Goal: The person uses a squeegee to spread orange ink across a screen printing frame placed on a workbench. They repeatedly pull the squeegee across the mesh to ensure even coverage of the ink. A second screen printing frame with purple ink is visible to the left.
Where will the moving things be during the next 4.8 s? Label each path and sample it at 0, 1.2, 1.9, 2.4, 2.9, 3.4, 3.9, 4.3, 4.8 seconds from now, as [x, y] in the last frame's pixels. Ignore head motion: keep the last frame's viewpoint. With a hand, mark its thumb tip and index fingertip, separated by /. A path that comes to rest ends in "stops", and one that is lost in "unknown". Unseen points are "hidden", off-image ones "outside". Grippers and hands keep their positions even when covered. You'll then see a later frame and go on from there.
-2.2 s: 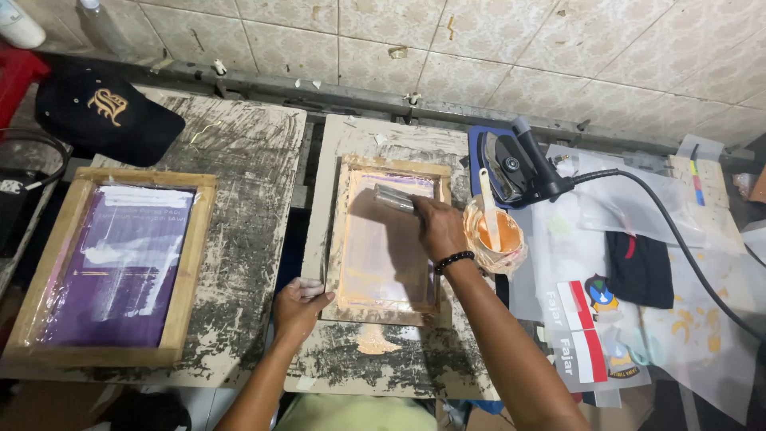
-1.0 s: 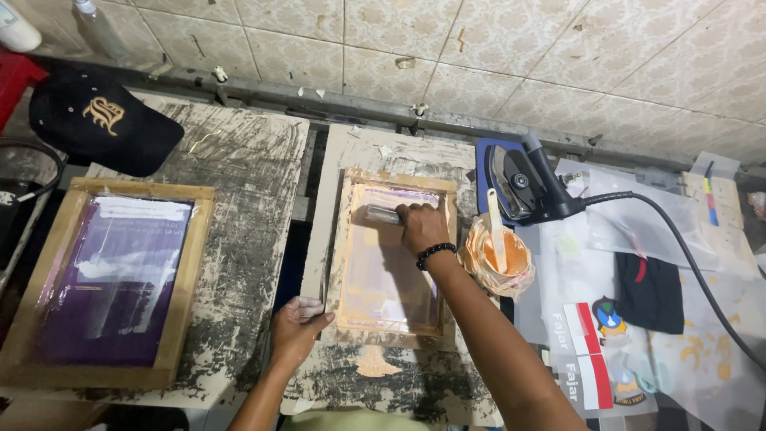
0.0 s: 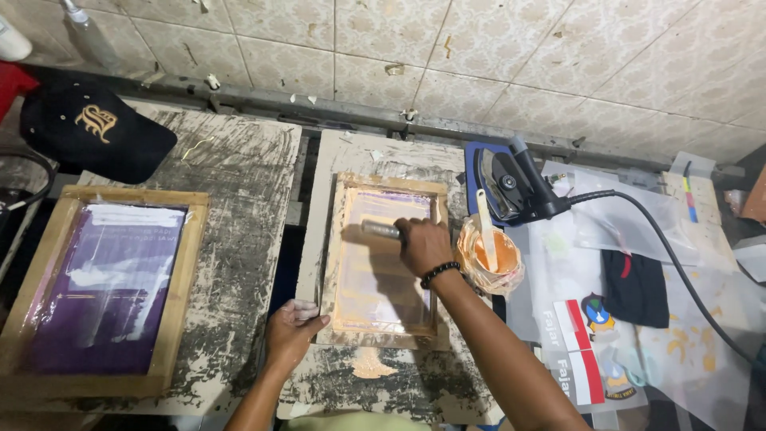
metal-handled squeegee: [385, 231] [379, 258] [384, 270] [373, 222] [379, 216] [389, 223] [385, 261] [383, 202] [380, 273]
right hand: [414, 236]/[399, 235] [398, 262]/[393, 258] [406, 275]/[402, 280] [392, 225]/[387, 227] [394, 222]/[387, 215] [414, 227]/[398, 221] [406, 264]/[400, 264] [410, 216]/[400, 210] [401, 281]/[394, 282]

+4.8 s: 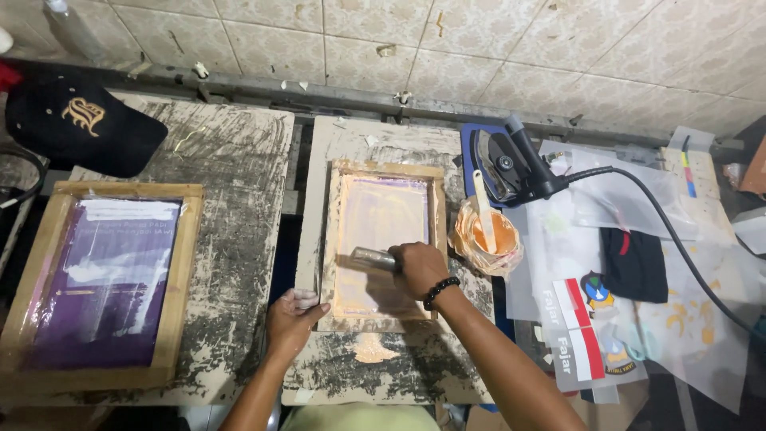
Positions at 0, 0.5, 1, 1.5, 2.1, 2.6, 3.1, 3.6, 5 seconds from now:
metal-handled squeegee: [378, 260] [380, 247] [385, 201] [389, 224] [366, 235] [389, 244] [381, 252] [381, 208] [363, 278]
right hand: [399, 267]/[393, 268] [397, 251]/[389, 242] [409, 209]/[402, 213] [410, 233]/[403, 237] [389, 240]/[380, 237] [410, 245]/[401, 243] [403, 253]/[394, 254] [405, 212]/[396, 211] [386, 282]/[381, 282]

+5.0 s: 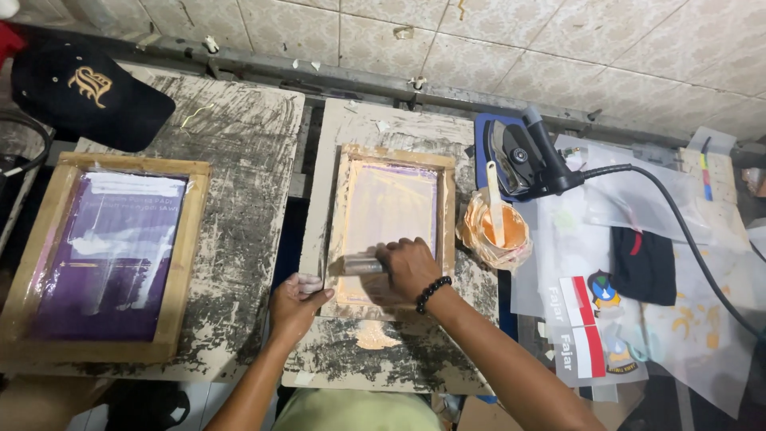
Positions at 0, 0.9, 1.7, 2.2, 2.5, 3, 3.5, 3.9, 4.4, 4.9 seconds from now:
metal-handled squeegee: [367, 265] [394, 208] [375, 239] [381, 204] [388, 225] [385, 189] [382, 249] [380, 225] [388, 180] [373, 263]
right hand: [390, 269]/[385, 270] [417, 221]/[410, 216] [398, 247]/[392, 247] [397, 208]/[393, 193] [414, 227]/[403, 225] [414, 195]/[403, 198] [403, 263]/[399, 259] [399, 233]/[391, 222] [412, 189]/[410, 188] [396, 273]/[393, 272]

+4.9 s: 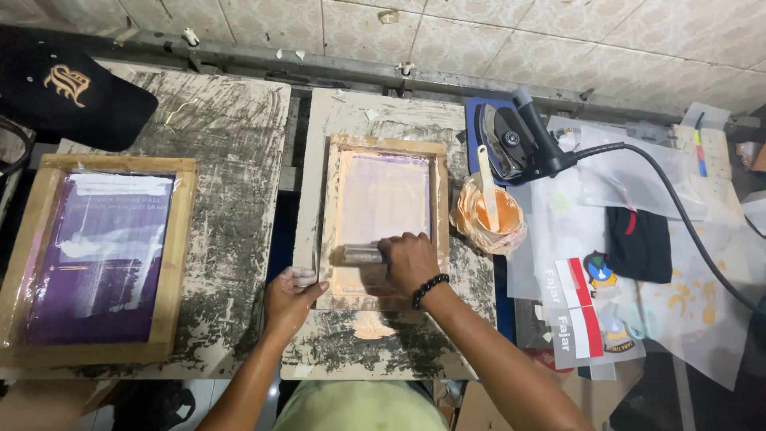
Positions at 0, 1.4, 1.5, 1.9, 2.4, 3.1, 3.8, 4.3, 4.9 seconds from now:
metal-handled squeegee: [367, 255] [383, 170] [382, 171] [372, 247] [392, 211] [383, 192] [371, 256] [420, 239] [433, 255]
left hand: [328, 286]/[310, 276] [327, 286]/[315, 279] [327, 286]/[315, 279] [328, 287]/[311, 278] [328, 288]/[310, 278] [328, 287]/[311, 276] [329, 287]/[312, 277] [326, 288]/[319, 259] [357, 306]/[413, 288]
right hand: [391, 264]/[388, 263] [402, 169]/[398, 175] [413, 177]/[402, 186] [399, 256]/[392, 254] [414, 234]/[410, 223] [406, 201]/[402, 200] [395, 265]/[392, 265] [424, 241]/[431, 233] [436, 250]/[442, 248]

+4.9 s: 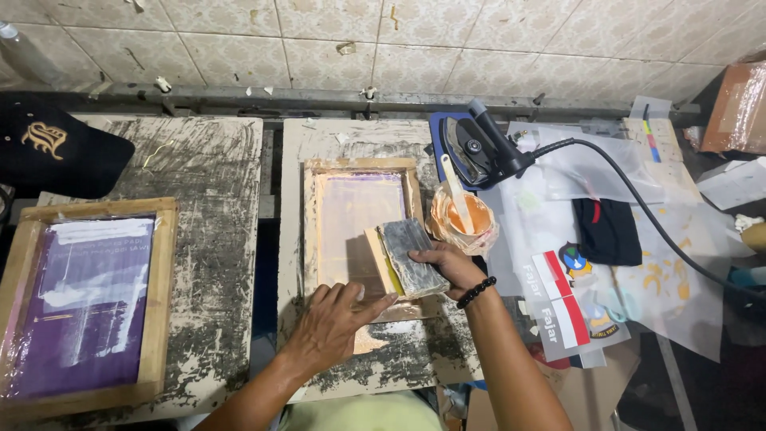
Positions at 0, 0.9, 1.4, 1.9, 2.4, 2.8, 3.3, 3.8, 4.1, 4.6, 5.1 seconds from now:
metal-handled squeegee: [407, 260] [409, 267] [420, 264] [434, 273] [429, 276] [431, 275] [399, 252] [404, 259] [404, 259] [410, 245] [412, 240]
left hand: [340, 319]/[390, 294] [332, 273]/[371, 257] [353, 243]/[365, 205] [363, 243]/[375, 207] [343, 237]/[357, 211] [345, 245]/[346, 248] [306, 283]/[288, 256] [305, 297]/[290, 275] [308, 294]/[291, 276] [306, 280]/[293, 262] [304, 271]/[289, 253]
right hand: [409, 255]/[416, 253] [418, 261]/[419, 256] [428, 259]/[428, 252] [441, 268]/[437, 257] [436, 273]/[433, 262] [436, 275]/[438, 263] [400, 258]/[416, 243] [418, 276]/[434, 275] [418, 302]/[423, 290] [426, 288]/[436, 274] [422, 280]/[432, 270]

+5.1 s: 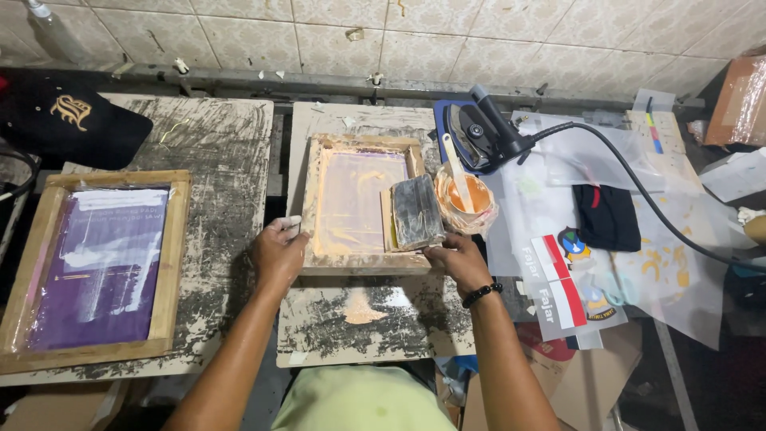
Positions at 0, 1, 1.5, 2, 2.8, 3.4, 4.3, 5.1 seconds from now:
metal-handled squeegee: [413, 214] [406, 232] [406, 230] [398, 222] [375, 165] [387, 178] [405, 187] [425, 200]
left hand: [308, 236]/[295, 220] [315, 265]/[295, 247] [305, 259]/[297, 249] [300, 255]/[299, 244] [301, 254]/[300, 242] [348, 343]/[336, 309] [387, 343]/[373, 311] [345, 279]/[347, 259]
right hand: [421, 250]/[431, 243] [426, 274]/[435, 245] [414, 244]/[434, 237] [405, 223]/[429, 198] [389, 177]/[389, 178] [398, 199]/[400, 181] [412, 206]/[416, 186] [426, 211]/[432, 197]

